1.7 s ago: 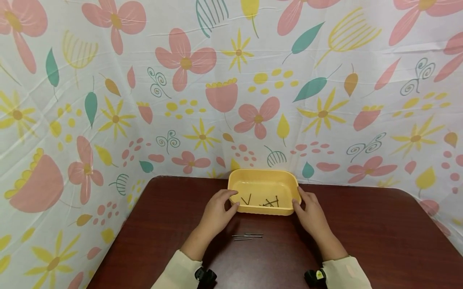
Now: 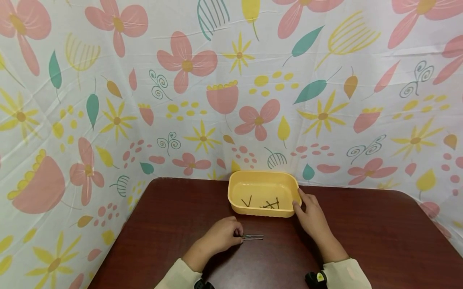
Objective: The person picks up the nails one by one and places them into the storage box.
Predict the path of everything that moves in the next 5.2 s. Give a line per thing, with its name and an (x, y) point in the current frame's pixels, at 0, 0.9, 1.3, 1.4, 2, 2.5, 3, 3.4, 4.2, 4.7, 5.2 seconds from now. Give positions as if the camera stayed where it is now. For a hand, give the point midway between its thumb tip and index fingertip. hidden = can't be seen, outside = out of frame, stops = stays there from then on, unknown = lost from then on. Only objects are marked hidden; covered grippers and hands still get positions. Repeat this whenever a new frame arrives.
thin metal nail: (242, 236) (247, 239) (248, 238) (248, 238) (246, 232) (244, 217) (244, 203) (244, 196) (243, 195) (242, 195) (263, 203)
left hand: (249, 240) (250, 239) (250, 239) (250, 239) (250, 233) (249, 218) (249, 206) (248, 200) (247, 199) (246, 198) (246, 192)

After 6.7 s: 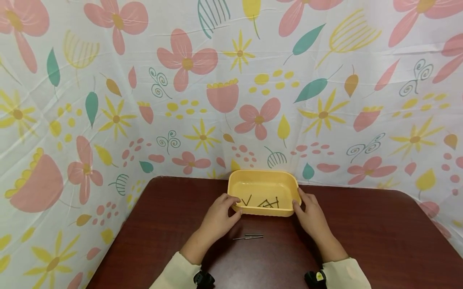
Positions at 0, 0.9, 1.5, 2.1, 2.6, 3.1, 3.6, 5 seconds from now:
thin metal nail: (242, 238) (242, 238) (245, 238) (245, 238) (245, 237) (246, 236) (246, 230) (245, 191)
left hand: (249, 208) (248, 235) (246, 239) (246, 239) (245, 239) (246, 237) (247, 232) (248, 197)

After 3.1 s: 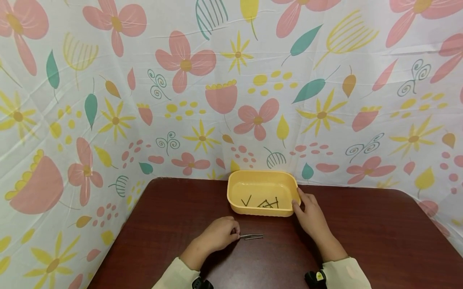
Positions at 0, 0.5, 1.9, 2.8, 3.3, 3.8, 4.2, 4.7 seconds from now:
thin metal nail: (245, 236) (246, 230) (244, 191) (241, 189) (240, 188) (251, 185) stops
left hand: (245, 237) (246, 232) (248, 197) (244, 195) (243, 194) (242, 186) (243, 186) (248, 187)

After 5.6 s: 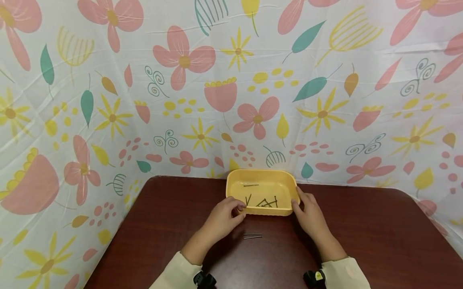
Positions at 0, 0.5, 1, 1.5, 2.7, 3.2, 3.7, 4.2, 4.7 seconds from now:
thin metal nail: (252, 234) (252, 234) (252, 234) (253, 233) (252, 230) (251, 222) (252, 213) (248, 200) (247, 189)
left hand: (253, 212) (254, 229) (253, 233) (252, 234) (250, 231) (251, 224) (252, 216) (247, 205) (247, 193)

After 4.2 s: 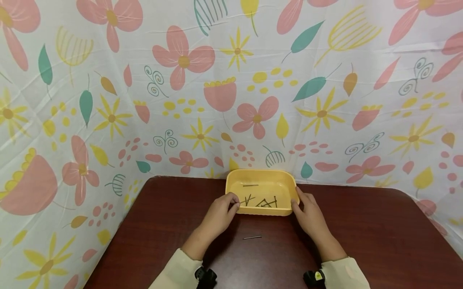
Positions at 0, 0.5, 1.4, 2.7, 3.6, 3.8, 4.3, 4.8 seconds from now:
thin metal nail: (247, 200) (247, 189) (243, 185) (242, 198) stops
left hand: (247, 205) (246, 193) (242, 191) (242, 179) (253, 196) (256, 210) (256, 228) (256, 237)

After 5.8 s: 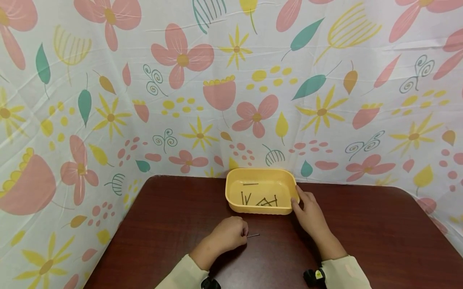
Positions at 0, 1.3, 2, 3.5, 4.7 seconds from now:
thin metal nail: (252, 235) (250, 235) (245, 211) (239, 180) (238, 195)
left hand: (250, 239) (247, 236) (249, 217) (244, 187) (242, 178)

